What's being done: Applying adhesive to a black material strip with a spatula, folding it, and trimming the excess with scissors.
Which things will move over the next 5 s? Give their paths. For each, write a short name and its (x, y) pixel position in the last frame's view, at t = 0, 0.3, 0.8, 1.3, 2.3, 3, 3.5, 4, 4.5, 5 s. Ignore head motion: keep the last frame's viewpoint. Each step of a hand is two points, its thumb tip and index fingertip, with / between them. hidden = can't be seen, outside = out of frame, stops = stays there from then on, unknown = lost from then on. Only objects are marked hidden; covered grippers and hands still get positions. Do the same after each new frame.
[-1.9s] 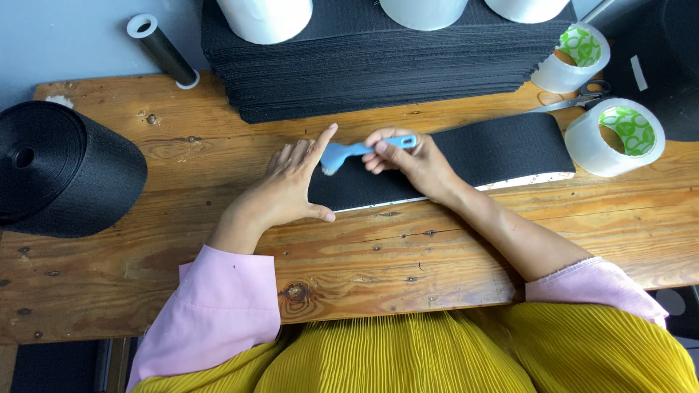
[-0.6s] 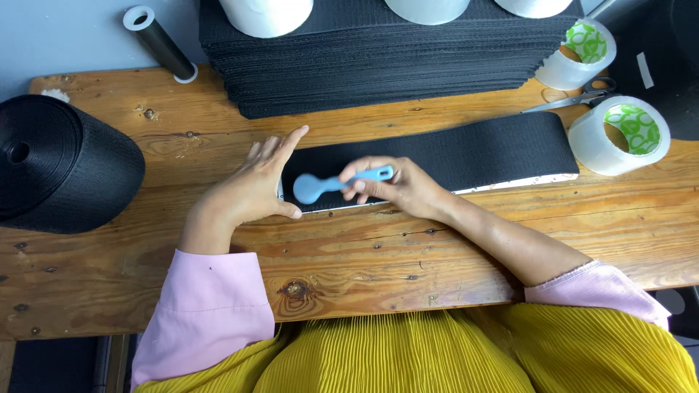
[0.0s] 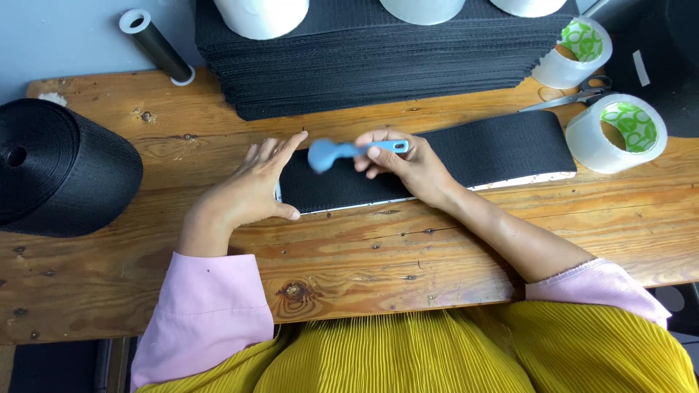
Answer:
light blue spatula brush: (355, 151) (391, 126) (410, 112) (453, 100) (535, 95) (488, 113) (536, 100) (543, 129) (539, 94) (491, 107)
black material strip: (428, 163) (420, 167) (405, 166) (405, 170) (402, 166) stops
white printed backing card: (406, 200) (406, 200) (409, 197) (398, 139) (405, 133) stops
left hand: (296, 220)/(301, 135) (297, 219)/(300, 154) (276, 219)/(276, 152) (301, 207)/(305, 149) (299, 204)/(299, 144) stops
right hand: (369, 150)/(357, 145) (401, 120)/(393, 119) (424, 99)/(415, 102) (467, 87)/(458, 91) (549, 79)/(541, 92) (498, 96)/(490, 108) (554, 86)/(542, 94) (554, 107)/(547, 118) (556, 77)/(548, 84) (510, 92)/(499, 98)

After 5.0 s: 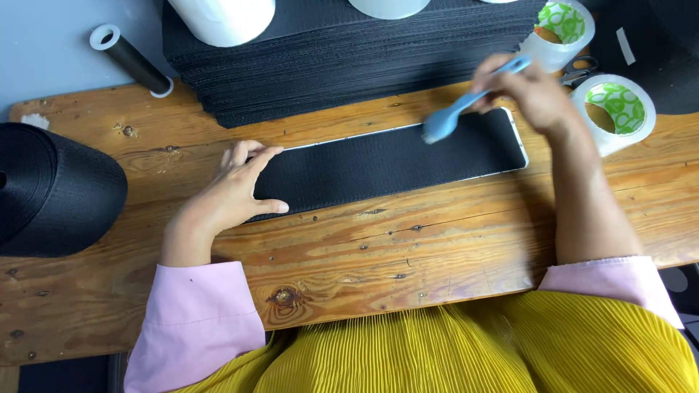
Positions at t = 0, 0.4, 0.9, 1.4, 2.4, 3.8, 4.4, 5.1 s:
light blue spatula brush: (471, 99) (460, 126) (421, 147) (388, 141) (439, 95) (566, 72) (476, 102) (531, 96)
black material strip: (384, 164) (385, 164) (381, 163) (385, 165) (384, 162) (382, 168) (371, 167) (362, 134)
white printed backing card: (382, 131) (382, 131) (382, 131) (382, 131) (382, 131) (382, 131) (358, 203) (360, 156)
left hand: (284, 209)/(281, 151) (284, 209)/(281, 151) (284, 209)/(279, 151) (283, 209)/(279, 151) (283, 209)/(280, 149) (277, 212)/(278, 152) (263, 196)/(266, 146) (229, 140)/(220, 151)
right hand: (489, 83)/(478, 89) (471, 112)/(461, 123) (431, 136)/(424, 143) (398, 139)/(388, 138) (446, 90)/(441, 95) (570, 53)/(565, 71) (463, 134)/(456, 108) (498, 104)/(506, 100)

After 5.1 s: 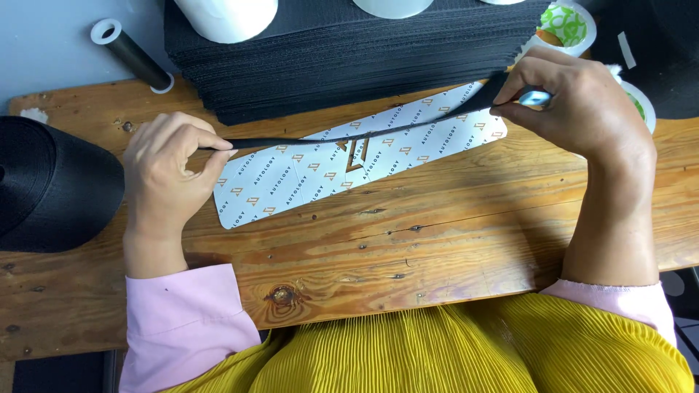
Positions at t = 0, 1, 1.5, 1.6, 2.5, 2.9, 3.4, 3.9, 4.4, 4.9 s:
light blue spatula brush: (532, 98) (478, 117) (466, 136) (466, 132) (574, 65) (491, 107) (478, 122) (496, 119) (486, 106) (503, 84)
black material strip: (363, 134) (349, 145) (331, 169) (331, 170) (315, 174) (314, 168) stops
white printed backing card: (360, 156) (356, 181) (333, 203) (275, 213) stops
left hand: (229, 139)/(219, 149) (293, 192)/(285, 151) (318, 208)/(319, 147) (317, 205)/(323, 148) (408, 201)/(417, 155) (409, 204)/(422, 164) (408, 205)/(421, 167) stops
right hand: (498, 106)/(507, 102) (466, 130)/(463, 108) (450, 152)/(448, 144) (446, 147)/(449, 140) (638, 7)/(565, 57) (498, 70)/(501, 90) (472, 94)/(479, 110) (489, 87)/(494, 109) (488, 71)/(490, 95) (516, 47)/(511, 73)

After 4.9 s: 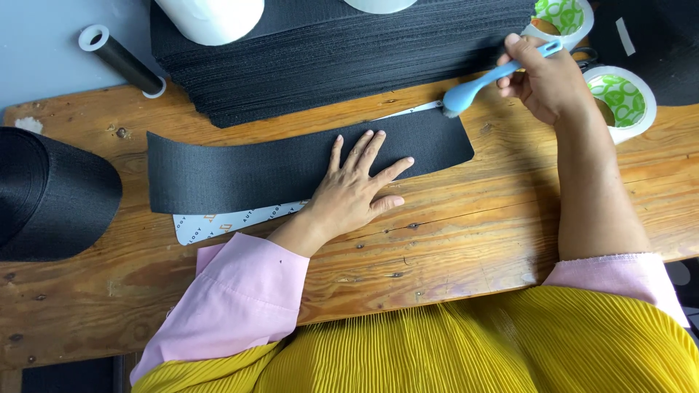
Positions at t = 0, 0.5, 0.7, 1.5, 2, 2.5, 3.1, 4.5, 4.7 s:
light blue spatula brush: (497, 74) (482, 107) (469, 97) (482, 72) (478, 73) (443, 120) (437, 116) (426, 109) (417, 126)
black material strip: (312, 167) (314, 166) (316, 167) (326, 165) (325, 165) (325, 166) (327, 167) (345, 163) (348, 165)
white printed backing card: (268, 213) (268, 213) (268, 213) (268, 213) (268, 213) (268, 213) (272, 221) (391, 185) (371, 190)
right hand: (509, 36)/(505, 62) (475, 73)/(480, 99) (475, 68)/(474, 87) (495, 47)/(496, 60) (482, 60)/(482, 65) (461, 114)/(453, 113) (456, 106)/(444, 106) (443, 97)/(436, 98) (434, 113)/(426, 114)

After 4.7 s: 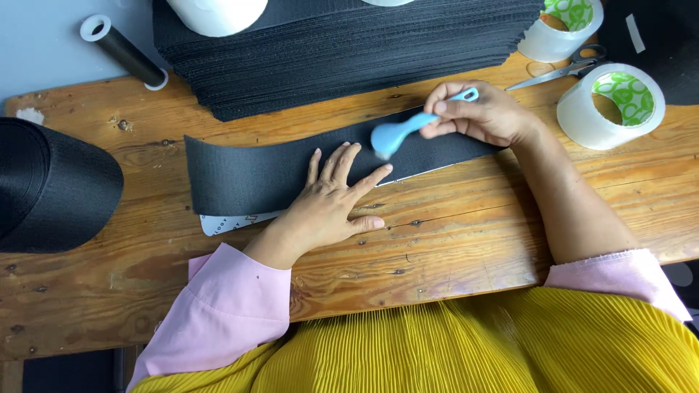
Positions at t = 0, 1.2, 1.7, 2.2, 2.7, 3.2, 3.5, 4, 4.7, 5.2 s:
light blue spatula brush: (421, 121) (428, 83) (413, 107) (402, 142) (389, 148) (391, 114) (389, 128) (371, 127) (358, 148) (357, 164)
black material strip: (351, 159) (358, 153) (362, 153) (374, 157) (382, 156) (382, 158) (384, 159) (394, 157) (408, 155) (420, 152)
white printed backing card: (388, 182) (388, 182) (388, 182) (378, 190) (381, 189) (382, 190) (382, 190) (366, 194) (365, 197) (395, 188)
left hand: (382, 221)/(388, 166) (337, 194)/(344, 146) (340, 193)/(342, 142) (347, 197)/(347, 140) (356, 195)/(341, 115) (337, 202)/(331, 119) (320, 206)/(318, 119) (332, 203)/(327, 116) (344, 203)/(336, 110) (288, 221)/(293, 129)
right hand: (438, 107)/(430, 109) (448, 74)/(442, 75) (431, 98)/(422, 99) (418, 129)/(406, 133) (406, 135)/(395, 139) (413, 106)/(403, 109) (411, 115)/(400, 119) (406, 113)/(396, 116) (384, 137)/(376, 140) (384, 152)/(377, 155)

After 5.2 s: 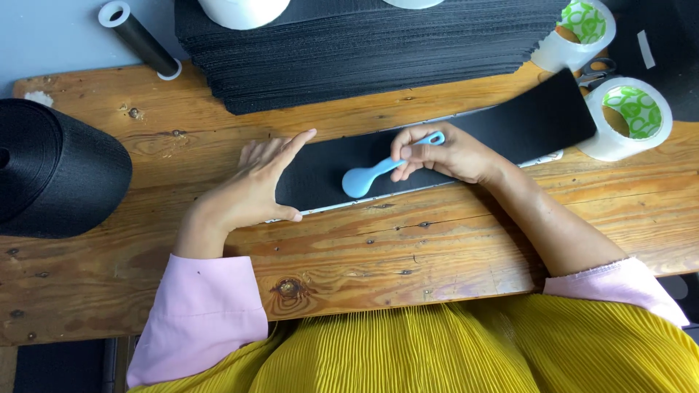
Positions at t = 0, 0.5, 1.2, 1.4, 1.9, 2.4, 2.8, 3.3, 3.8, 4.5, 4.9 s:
light blue spatula brush: (390, 164) (377, 156) (349, 160) (351, 162) (507, 93) (616, 70) (574, 92) (540, 94) (540, 94) (540, 94) hidden
black material strip: (435, 156) (437, 159) (436, 157) (427, 158) (404, 164) (390, 160) (395, 158) (386, 157) (380, 157) (376, 111) (389, 110)
white printed backing card: (410, 191) (450, 118) (450, 118) (435, 120) (399, 128) (397, 129) (385, 184) stops
left hand: (299, 219)/(310, 128) (298, 219)/(308, 129) (303, 220)/(301, 115) (292, 221)/(296, 152) (267, 216)/(284, 153) (257, 211)/(279, 152) (256, 209)/(277, 150) (246, 206)/(269, 150) (239, 191)/(262, 154) (202, 113)/(182, 86) (215, 131)/(205, 123)
right hand: (400, 154)/(392, 157) (389, 152)/(378, 152) (362, 151)/(353, 151) (363, 158)/(354, 155) (493, 96)/(489, 106) (590, 64)/(578, 63) (555, 112)/(542, 101) (547, 94)/(534, 64) (525, 117)/(494, 116) (521, 101)/(533, 113) (549, 104)/(536, 79)

